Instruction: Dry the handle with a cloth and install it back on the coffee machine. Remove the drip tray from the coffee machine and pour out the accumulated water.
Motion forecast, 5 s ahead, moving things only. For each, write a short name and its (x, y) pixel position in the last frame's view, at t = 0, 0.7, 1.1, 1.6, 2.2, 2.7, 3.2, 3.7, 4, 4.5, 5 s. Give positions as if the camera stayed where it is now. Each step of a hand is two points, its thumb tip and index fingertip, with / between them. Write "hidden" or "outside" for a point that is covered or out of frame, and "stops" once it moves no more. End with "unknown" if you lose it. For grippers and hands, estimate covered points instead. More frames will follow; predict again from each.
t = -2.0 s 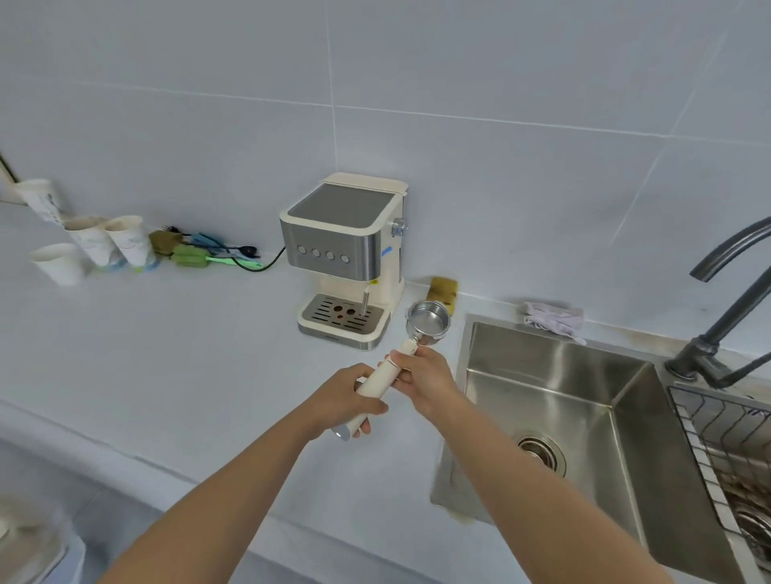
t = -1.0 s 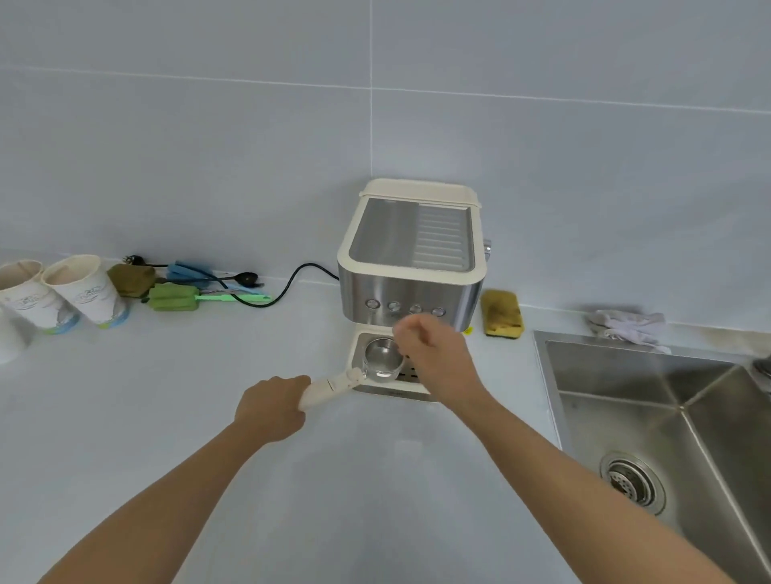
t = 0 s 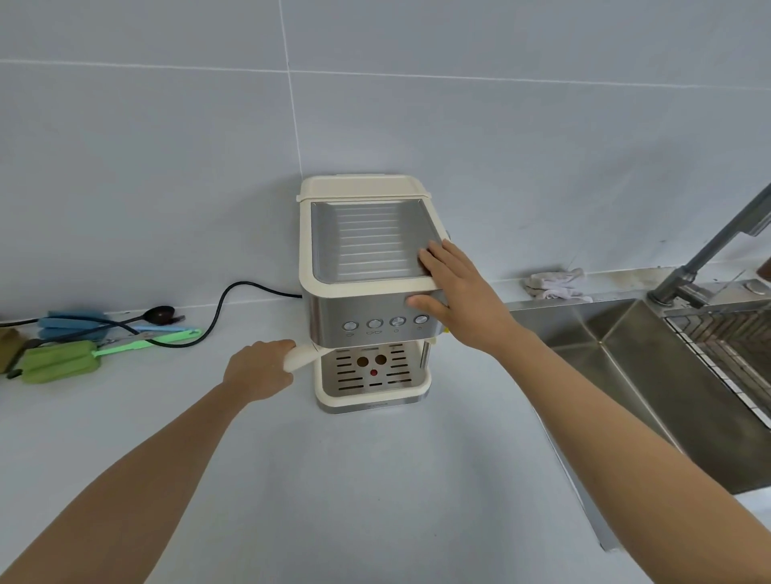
cream-handled portafilter: (301, 356) (307, 353) (316, 362) (349, 373) (365, 375) (377, 371) (376, 376) (377, 390) stops
cream drip tray with red float: (372, 376) (372, 376) (372, 376) (372, 376) (372, 376) (372, 376) (372, 376) (372, 376) (372, 376) (380, 379) (385, 395)
slotted metal drip grate: (372, 368) (372, 368) (372, 368) (372, 368) (372, 368) (372, 368) (372, 368) (372, 368) (372, 368) (382, 372) (385, 390)
left hand: (281, 371)/(287, 354) (296, 365)/(303, 343) (299, 376)/(297, 360) (339, 393)/(327, 387) (366, 396)/(357, 389) (378, 393)/(369, 389) (390, 385)/(369, 387) (349, 413)/(319, 370) (354, 416)/(315, 359) (354, 409)/(328, 360) (359, 430)/(322, 370)
right hand: (408, 295)/(420, 246) (406, 296)/(420, 246) (406, 294)/(419, 245) (404, 294)/(418, 246) (403, 294)/(418, 248) (400, 294)/(420, 255) (403, 293)/(417, 246) (440, 384)/(469, 337) (410, 404)/(436, 345) (401, 403)/(413, 351) (414, 426)/(423, 361)

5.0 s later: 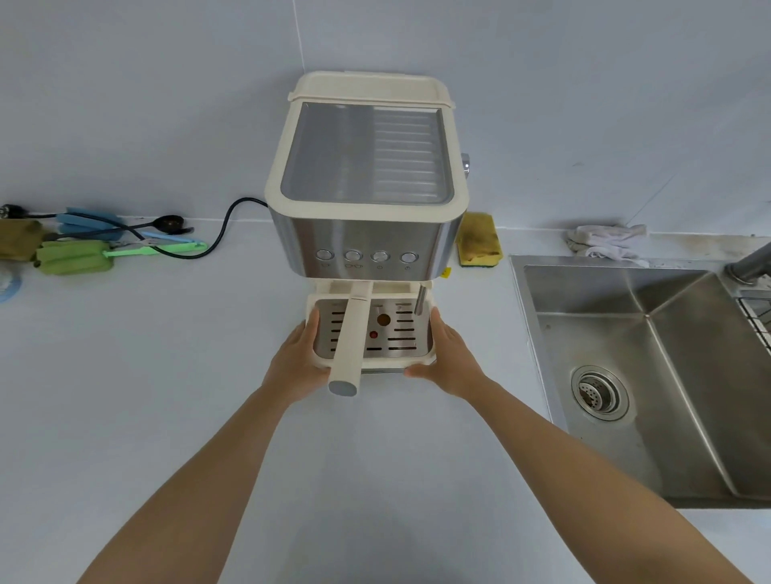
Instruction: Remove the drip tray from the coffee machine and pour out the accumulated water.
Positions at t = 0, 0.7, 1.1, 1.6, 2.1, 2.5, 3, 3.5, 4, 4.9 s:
cream drip tray with red float: (375, 336) (417, 452) (452, 507) (452, 511) (452, 511) (452, 511) (452, 511) (452, 511) (452, 511) (450, 501)
slotted metal drip grate: (375, 330) (417, 439) (450, 487) (448, 482) (447, 479) (437, 469) (319, 450) (292, 464) (288, 454) (288, 454)
left hand: (344, 366)/(314, 300) (388, 491)/(348, 400) (422, 547)/(381, 444) (458, 539)/(445, 460) (451, 541)/(440, 464) (439, 522)/(430, 460) (311, 514)/(303, 453) (276, 515)/(269, 466) (309, 516)/(281, 429) (414, 546)/(381, 443)
right hand: (400, 371)/(423, 307) (450, 497)/(484, 408) (484, 555)/(525, 459) (478, 536)/(475, 464) (462, 536)/(456, 470) (451, 528)/(448, 466) (325, 509)/(330, 450) (288, 514)/(294, 456) (300, 503)/(313, 415) (468, 545)/(520, 448)

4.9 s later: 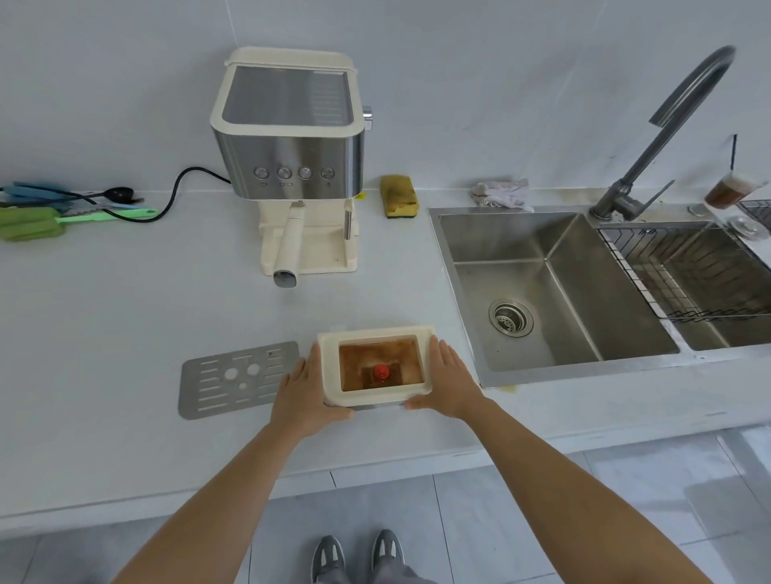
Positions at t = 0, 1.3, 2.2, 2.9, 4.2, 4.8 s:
cream drip tray with red float: (379, 366) (467, 300) (589, 255) (586, 245) (581, 262) (581, 277)
left hand: (355, 408)/(324, 338) (432, 332)/(415, 255) (557, 280)/(521, 226) (559, 263)/(533, 221) (560, 229)/(530, 249) (552, 238)/(515, 259)
right hand: (397, 403)/(434, 332) (483, 341)/(505, 289) (603, 285)/(603, 249) (595, 273)/(591, 248) (585, 260)/(578, 283) (587, 267)/(586, 290)

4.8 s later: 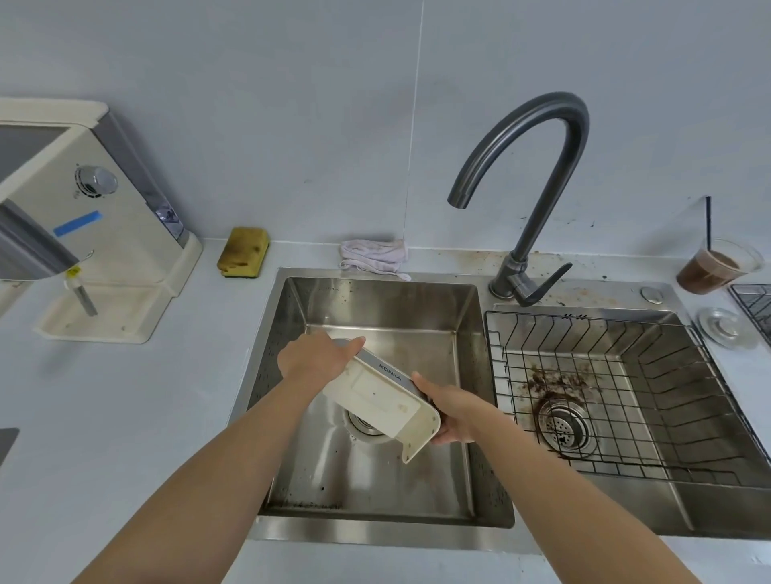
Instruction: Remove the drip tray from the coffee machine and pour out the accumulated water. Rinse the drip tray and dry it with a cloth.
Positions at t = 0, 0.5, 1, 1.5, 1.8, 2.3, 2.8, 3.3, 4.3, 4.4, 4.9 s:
cream drip tray with red float: (381, 395) (387, 357) (422, 315) (432, 302) (431, 301) (425, 304) (415, 307) (390, 314) (437, 309) (442, 306) (458, 299)
left hand: (362, 334)/(325, 351) (348, 318)/(345, 340) (375, 311)/(382, 311) (385, 301)/(385, 297) (383, 301)/(383, 296) (380, 306)/(380, 301) (369, 310)/(372, 304) (343, 319)/(349, 313) (382, 311)/(391, 315) (386, 309)/(395, 311) (402, 306)/(408, 301)
right hand: (410, 376)/(407, 406) (417, 348)/(437, 353) (445, 344)/(474, 298) (562, 254)/(550, 286) (554, 246)/(525, 275) (549, 265)/(529, 276) (548, 268)/(531, 278) (450, 315)/(439, 310) (495, 313)/(485, 302) (500, 310)/(491, 300) (519, 307)/(519, 281)

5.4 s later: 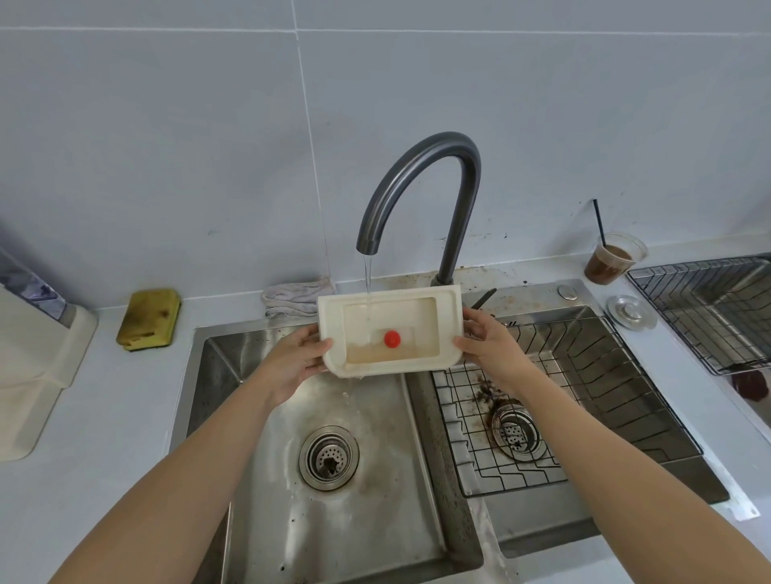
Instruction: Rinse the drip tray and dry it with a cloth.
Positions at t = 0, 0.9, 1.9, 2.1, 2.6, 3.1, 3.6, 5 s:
cream drip tray with red float: (390, 331) (391, 315) (335, 311) (334, 318) (369, 340) (399, 336) (410, 329) (340, 322)
left hand: (332, 344)/(333, 325) (338, 302)/(337, 277) (286, 283)/(281, 265) (281, 290)/(277, 286) (308, 335)/(314, 338) (338, 345)/(346, 350) (349, 342)/(359, 344) (282, 308)/(274, 295)
right hand: (451, 343)/(453, 310) (437, 353)/(444, 327) (383, 354)/(375, 337) (388, 349)/(379, 337) (430, 340)/(421, 338) (455, 326)/(450, 327) (464, 323)/(469, 299) (401, 336)/(394, 317)

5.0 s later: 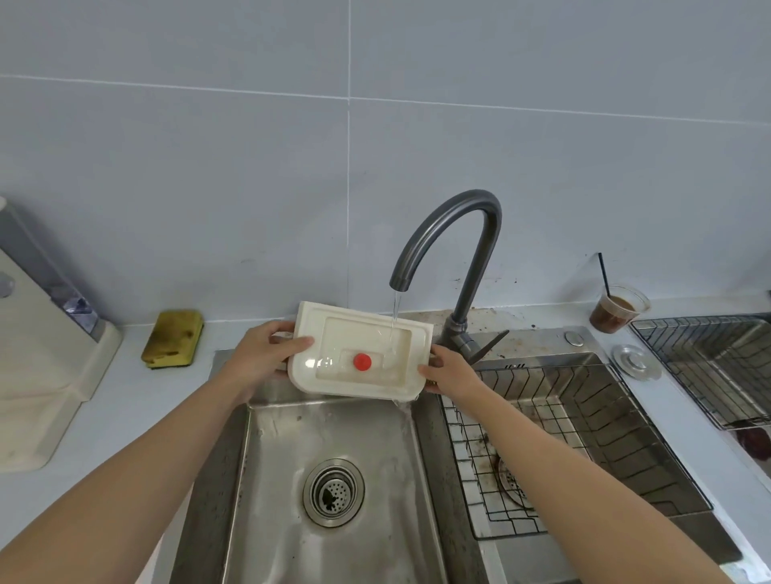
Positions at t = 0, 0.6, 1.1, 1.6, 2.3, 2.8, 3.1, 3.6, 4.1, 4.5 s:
cream drip tray with red float: (363, 353) (340, 357) (348, 374) (353, 375) (359, 364) (364, 362) (362, 367) (348, 397) (329, 414) (322, 427)
left hand: (312, 336)/(304, 323) (289, 327)/(285, 338) (294, 358)/(306, 362) (300, 366)/(311, 366) (304, 356)/(317, 360) (311, 355)/(323, 360) (307, 360)/(319, 362) (289, 384)/(303, 391) (287, 433)/(282, 399) (286, 417)/(273, 391)
right hand: (419, 370)/(412, 351) (399, 367)/(389, 361) (411, 363)/(404, 365) (474, 329)/(500, 335) (472, 322)/(493, 333) (469, 308)/(494, 323) (438, 339)/(488, 327) (385, 441)/(395, 366) (362, 449)/(365, 404) (360, 438)/(356, 428)

